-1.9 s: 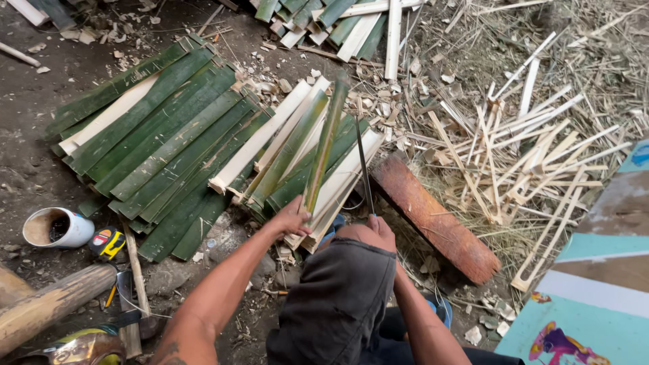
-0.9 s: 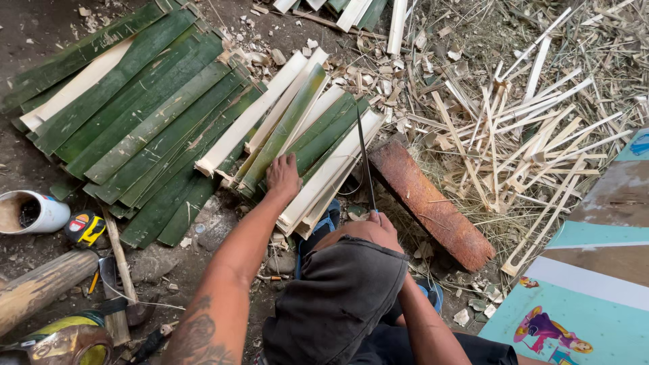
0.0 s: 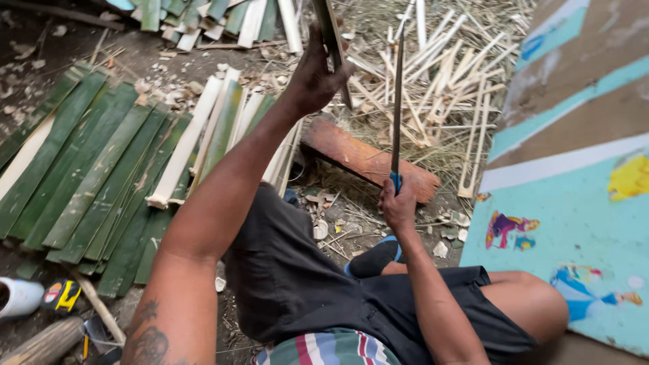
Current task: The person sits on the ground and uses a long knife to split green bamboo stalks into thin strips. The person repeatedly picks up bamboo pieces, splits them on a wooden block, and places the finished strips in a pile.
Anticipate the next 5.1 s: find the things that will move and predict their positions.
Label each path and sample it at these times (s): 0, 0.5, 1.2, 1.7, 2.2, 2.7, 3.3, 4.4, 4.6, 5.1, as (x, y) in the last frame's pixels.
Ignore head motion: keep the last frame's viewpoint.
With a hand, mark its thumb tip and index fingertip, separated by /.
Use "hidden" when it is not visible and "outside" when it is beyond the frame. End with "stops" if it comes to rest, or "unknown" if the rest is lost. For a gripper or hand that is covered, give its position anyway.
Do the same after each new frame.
long knife with blue handle: (396, 117) (398, 110) (424, 96) (412, 93) (411, 101) (356, 141) (372, 120) (379, 132) (358, 148) (378, 152)
dark green bamboo strip: (331, 41) (367, 120) (389, 137) (393, 137) (386, 147) (362, 138) (376, 104) (362, 103) (360, 111) (368, 112)
left hand: (350, 68)/(323, 18) (381, 128)/(378, 95) (390, 160)/(402, 120) (398, 157)/(403, 120) (375, 153)/(365, 105) (365, 89)/(358, 83) (389, 80)/(396, 61) (368, 65)/(364, 30) (362, 60)/(355, 34) (384, 70)/(378, 66)
right hand: (387, 181)/(390, 188) (389, 177)/(390, 175) (413, 175)/(417, 154) (412, 175)/(423, 171) (413, 174)/(422, 169) (376, 169)/(386, 164) (371, 156)/(375, 155) (367, 159)/(375, 156) (362, 190)/(369, 189) (382, 194)/(384, 196)

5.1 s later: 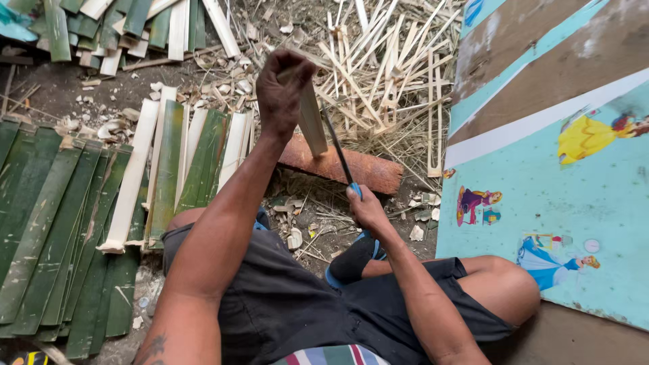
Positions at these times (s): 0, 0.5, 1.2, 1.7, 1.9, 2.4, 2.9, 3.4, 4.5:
long knife with blue handle: (337, 147) (316, 92) (323, 124) (301, 113) (329, 155) (314, 107) (311, 99) (334, 153) (334, 155)
dark green bamboo strip: (309, 114) (308, 121) (301, 117) (292, 116) (289, 116) (304, 114) (304, 114) (296, 115) (294, 100)
left hand: (311, 68)/(305, 63) (316, 96)/(310, 94) (295, 81)/(292, 78) (274, 73)/(270, 72) (267, 72)/(263, 67) (319, 87)/(304, 82) (310, 78)/(300, 81) (291, 83)/(262, 65) (305, 83)/(302, 79)
right hand: (349, 191)/(352, 191) (346, 176)/(338, 191) (336, 182)/(335, 194) (319, 184)/(321, 191) (336, 184)/(336, 200) (332, 188)/(330, 197) (327, 173)/(323, 187) (339, 180)/(340, 194) (342, 192)/(339, 208)

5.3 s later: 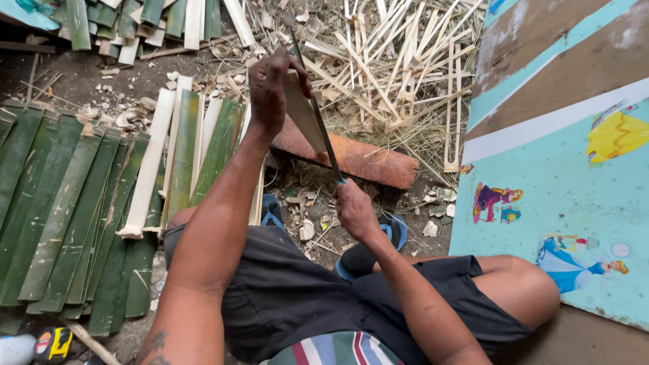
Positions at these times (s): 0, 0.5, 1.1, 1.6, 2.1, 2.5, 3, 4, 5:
long knife with blue handle: (318, 117) (313, 121) (329, 108) (323, 114) (338, 156) (301, 152) (247, 157) (246, 157) (295, 124)
dark green bamboo strip: (301, 112) (293, 107) (315, 102) (306, 99) (303, 84) (231, 102) (208, 161) (221, 173) (235, 159)
green bamboo strip with pale inner face: (246, 127) (246, 127) (246, 127) (246, 127) (246, 127) (246, 127) (246, 127) (246, 127) (75, 112)
left hand: (281, 55)/(300, 78) (259, 54)/(283, 66) (328, 73)/(301, 54) (311, 73)/(283, 63) (305, 104)/(302, 81) (224, 166)/(205, 146) (226, 215)/(213, 202) (216, 192)/(205, 183) (204, 119)/(185, 116)
right hand: (344, 191)/(341, 203) (332, 187)/(333, 196) (343, 182)/(339, 196) (334, 179)/(333, 190) (344, 187)/(344, 205) (323, 193)/(326, 208) (278, 192)/(285, 205) (273, 191)/(279, 203) (316, 176)/(316, 185)

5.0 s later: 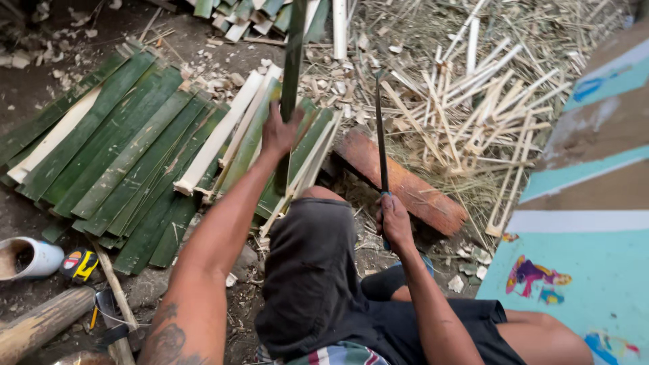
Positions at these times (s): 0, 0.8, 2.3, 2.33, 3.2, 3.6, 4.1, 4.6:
long knife with blue handle: (381, 142) (532, 157) (496, 134) (497, 134) (505, 126) (481, 147) (421, 154) (405, 170)
green bamboo strip with pale inner face: (290, 86) (457, 172) (465, 179) (469, 183) (467, 172) (462, 183) (440, 172) (456, 140)
left hand: (302, 112)/(284, 103) (456, 197)/(471, 164) (454, 195)/(478, 164) (453, 194)/(478, 162) (435, 182)/(462, 147) (519, 55)/(527, 26) (426, 118)/(435, 101) (465, 107)/(479, 97)
right hand: (386, 196)/(380, 204) (495, 241)/(512, 215) (478, 223)/(487, 220) (479, 220)/(489, 217) (492, 221)/(508, 217) (483, 224)/(499, 219) (425, 211)/(432, 208) (396, 183)/(407, 185)

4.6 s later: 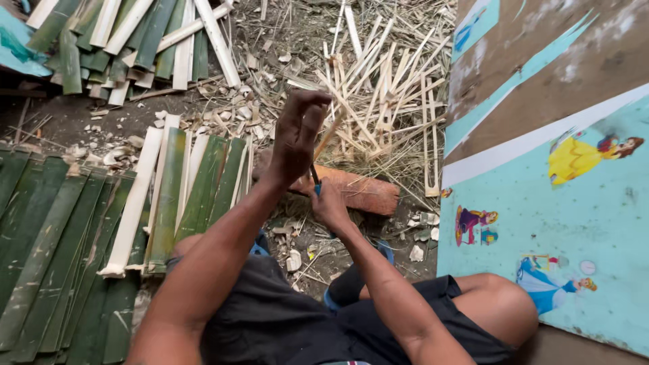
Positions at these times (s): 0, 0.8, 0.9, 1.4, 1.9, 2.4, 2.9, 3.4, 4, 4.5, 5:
long knife with blue handle: (313, 172) (323, 194) (320, 178) (313, 174) (318, 176) (323, 176) (349, 151) (316, 131) (315, 145) (314, 150) (323, 175)
green bamboo strip with pale inner face: (312, 137) (297, 136) (291, 121) (281, 124) (287, 124) (290, 144) (291, 146) (304, 155) (299, 153) (297, 148) (291, 147)
left hand: (308, 105)/(318, 91) (306, 110)/(303, 78) (300, 110)/(296, 80) (286, 100)/(283, 73) (283, 96)/(269, 65) (265, 81)/(265, 78) (275, 97)/(272, 87) (316, 128)/(312, 123) (305, 117)/(299, 113) (288, 109)/(287, 107) (277, 110)/(271, 87)
right hand: (310, 188)/(321, 185) (316, 192)/(323, 188) (317, 184)/(323, 182) (318, 186)/(325, 186) (326, 196)/(334, 196) (347, 209)/(353, 208) (353, 205)/(358, 200) (340, 205)/(332, 213) (338, 205)/(335, 218) (334, 203)/(334, 215) (334, 208)/(334, 221)

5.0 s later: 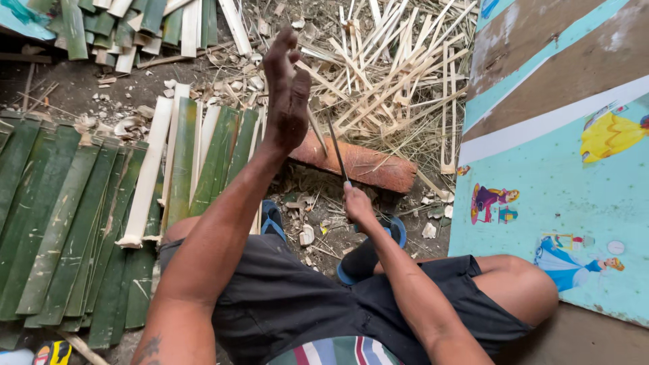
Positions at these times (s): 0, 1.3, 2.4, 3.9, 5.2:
long knife with blue handle: (337, 150) (330, 100) (354, 159) (320, 129) (326, 137)
green bamboo strip with pale inner face: (310, 117) (324, 114) (330, 55) (296, 115) (301, 107)
left hand: (298, 74)/(291, 48) (329, 72)/(321, 65) (328, 93)/(316, 85) (273, 62)/(291, 76) (308, 70)/(271, 57)
right hand: (346, 185)/(345, 198) (337, 171)/(332, 185) (368, 188)/(365, 203) (335, 183)/(334, 199) (337, 179)/(335, 196)

